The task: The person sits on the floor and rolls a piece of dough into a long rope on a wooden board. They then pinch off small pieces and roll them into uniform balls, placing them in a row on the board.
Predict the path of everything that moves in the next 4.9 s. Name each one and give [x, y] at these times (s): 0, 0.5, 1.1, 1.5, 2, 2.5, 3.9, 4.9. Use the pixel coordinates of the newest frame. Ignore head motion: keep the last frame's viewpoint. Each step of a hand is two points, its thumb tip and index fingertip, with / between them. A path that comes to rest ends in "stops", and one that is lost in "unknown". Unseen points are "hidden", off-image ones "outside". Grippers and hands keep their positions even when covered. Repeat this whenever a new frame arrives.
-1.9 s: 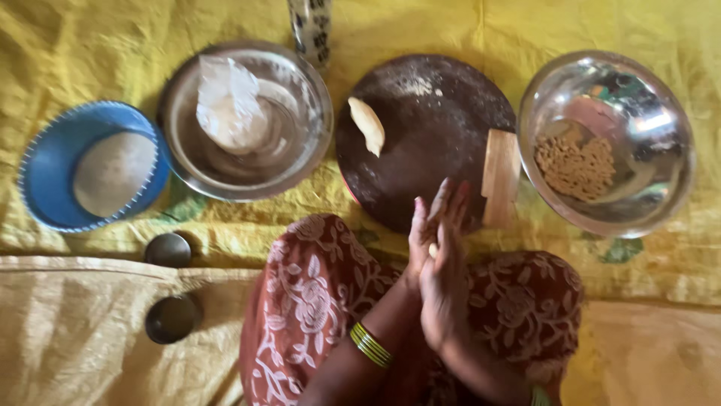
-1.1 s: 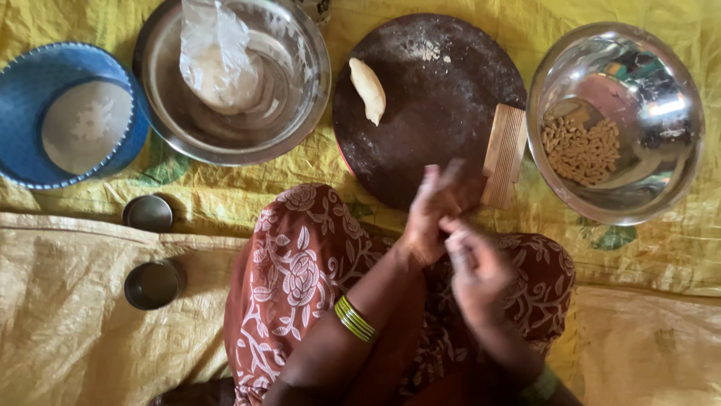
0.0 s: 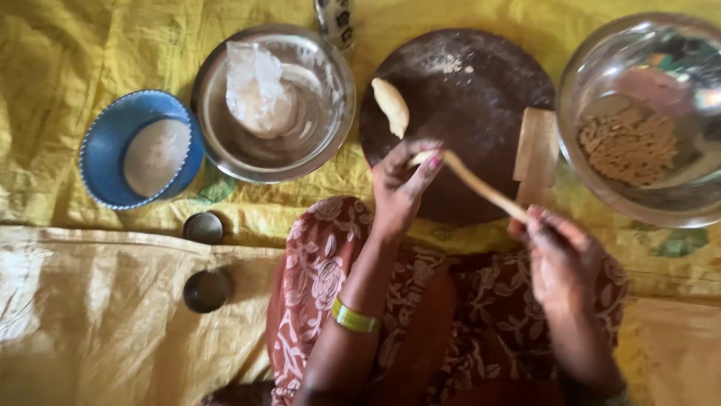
thin dough rope: [479, 184] [422, 165] [423, 175] [417, 171] [416, 169] [423, 172] [423, 178] [423, 178]
left hand: [433, 164]/[433, 150] [422, 181]/[416, 174] [458, 198]/[466, 203] [457, 193]/[462, 198] [456, 192]/[462, 201] [466, 199]/[465, 194] [430, 171]/[491, 171] [388, 179]/[440, 153]
right hand: [533, 221]/[531, 212] [465, 203]/[472, 188] [482, 200]/[473, 206] [465, 201]/[454, 204] [468, 203]/[459, 204] [467, 210]/[466, 206] [457, 194]/[469, 160] [434, 200]/[439, 150]

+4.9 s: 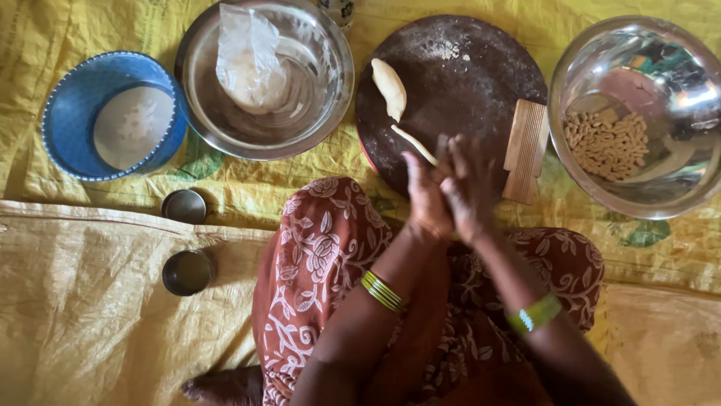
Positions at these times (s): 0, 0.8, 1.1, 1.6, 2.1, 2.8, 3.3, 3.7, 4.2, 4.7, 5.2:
thin dough rope: [419, 147] [419, 147] [419, 147] [419, 147] [419, 147] [419, 147] [419, 147] [419, 147] [422, 148] [432, 158] [428, 158]
small dough ball: hidden [480, 218] [493, 223] [521, 235] [590, 282] [580, 273] [499, 154] [474, 117] [468, 119] stops
left hand: [399, 160]/[450, 139] [376, 145]/[405, 127] [375, 146]/[403, 127] [372, 145]/[402, 126] [375, 142]/[405, 123] [376, 139]/[404, 122] [385, 142]/[402, 121] [385, 142]/[404, 124] [432, 159]/[440, 160] [448, 177]/[453, 185] [445, 192]/[449, 192]
right hand: [449, 182]/[453, 134] [501, 217]/[484, 188] [491, 234]/[509, 184] [514, 239]/[580, 191] [574, 285]/outside [576, 273]/[689, 211] [458, 192]/[461, 188] [481, 120]/[481, 110] [458, 182]/[464, 176] [466, 186]/[455, 186] [454, 192]/[444, 193]

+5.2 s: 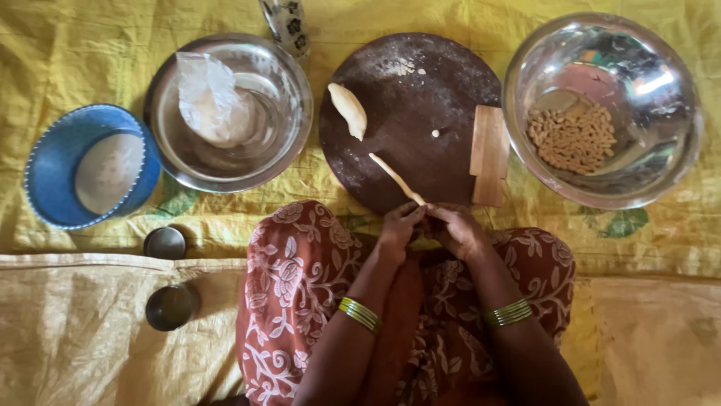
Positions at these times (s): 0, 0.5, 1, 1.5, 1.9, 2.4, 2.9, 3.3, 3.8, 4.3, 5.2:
thin dough rope: [397, 178] [394, 179] [389, 167] [372, 176] [372, 176] [372, 176] [372, 176] [384, 171] [401, 164] [438, 190] hidden
left hand: [422, 207]/[427, 207] [422, 203]/[427, 207] [400, 177]/[405, 175] [408, 183]/[414, 179] [376, 167]/[450, 168] [410, 183]/[439, 169] [389, 173]/[421, 162] [384, 154]/[383, 150] [406, 162]/[399, 155] [431, 186]/[436, 180] [426, 210]/[422, 206]
right hand: [433, 205]/[424, 207] [437, 203]/[430, 203] [447, 198]/[442, 192] [448, 196]/[449, 198] [427, 220]/[419, 206] [422, 237]/[426, 189] [427, 229]/[415, 211] [450, 212]/[442, 212] [451, 209]/[448, 203] [460, 204]/[456, 195] [434, 215]/[435, 204]

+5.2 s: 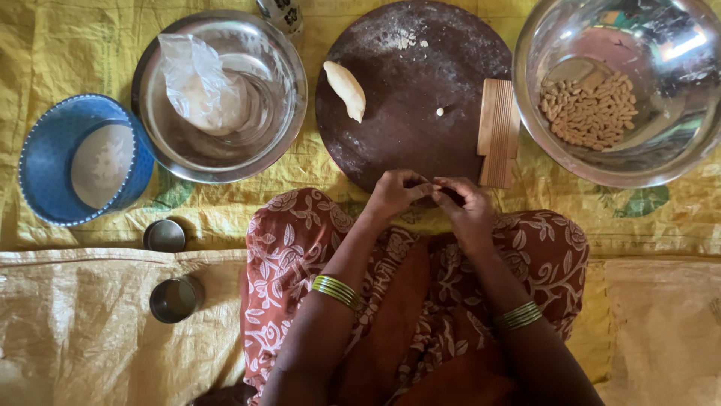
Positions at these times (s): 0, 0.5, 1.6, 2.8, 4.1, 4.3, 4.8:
thin dough rope: hidden hidden [432, 183] [432, 183] [429, 178] [414, 157] [392, 158]
left hand: [429, 188]/[426, 184] [429, 193]/[425, 182] [429, 181]/[430, 166] [430, 181]/[429, 166] [427, 175]/[427, 161] [409, 155]/[412, 148] [385, 152]/[391, 146]
right hand: [435, 194]/[436, 183] [437, 199]/[440, 189] [453, 191]/[455, 185] [456, 186]/[447, 183] [454, 188]/[451, 179] [460, 183]/[452, 185] [439, 174]/[450, 171]

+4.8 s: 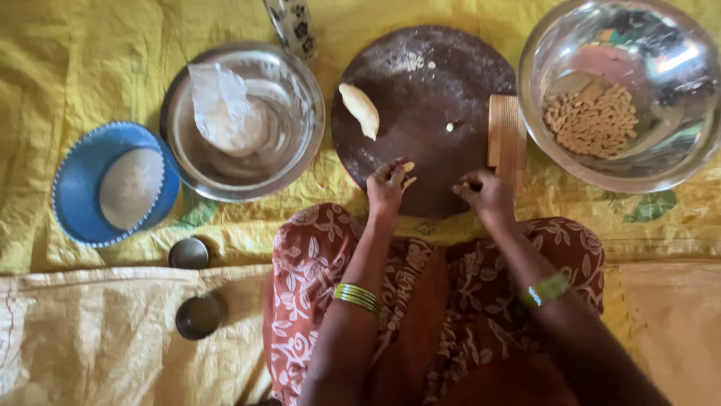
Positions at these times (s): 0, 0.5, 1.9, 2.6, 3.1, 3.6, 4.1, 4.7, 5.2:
thin dough rope: [408, 171] [414, 167] hidden [414, 170] [416, 167] [421, 170] stops
left hand: [402, 165]/[407, 160] [413, 168]/[415, 160] [424, 185]/[415, 172] [413, 155]/[410, 151] [411, 160]/[409, 158] [415, 162]/[412, 160] [418, 164]/[414, 160] stops
right hand: [455, 185]/[464, 182] [484, 147]/[486, 144] [461, 191]/[456, 189] [477, 180]/[473, 174] [468, 184]/[468, 172] [476, 179]/[468, 175] [481, 177]/[478, 174] [482, 174]/[476, 173] [471, 180]/[471, 179]

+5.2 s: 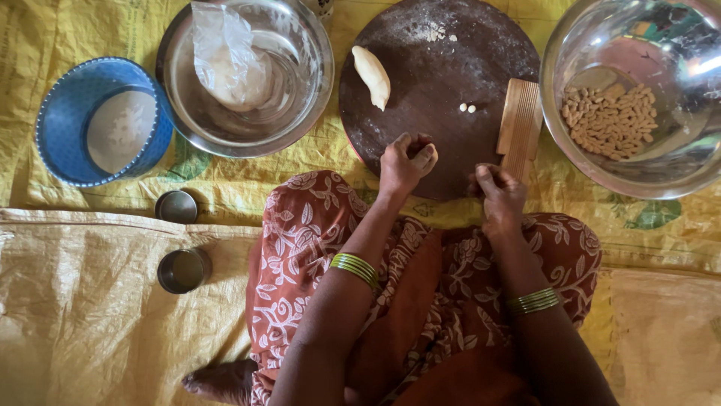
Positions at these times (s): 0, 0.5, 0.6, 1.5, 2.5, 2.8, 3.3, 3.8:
thin dough rope: [433, 153] [430, 145] [430, 144] [446, 162] hidden hidden hidden hidden
left hand: [430, 147]/[427, 144] [429, 145]/[427, 135] [429, 145]/[427, 137] [447, 161]/[449, 146] [449, 184]/[443, 150] [450, 180]/[446, 152] [452, 166]/[448, 146] [451, 168]/[447, 149]
right hand: [481, 169]/[480, 168] [458, 183]/[461, 177] [457, 180]/[466, 179] [468, 181]/[471, 168] [455, 187]/[461, 181] [460, 183]/[463, 181] [488, 171]/[482, 162] [498, 162]/[485, 170]

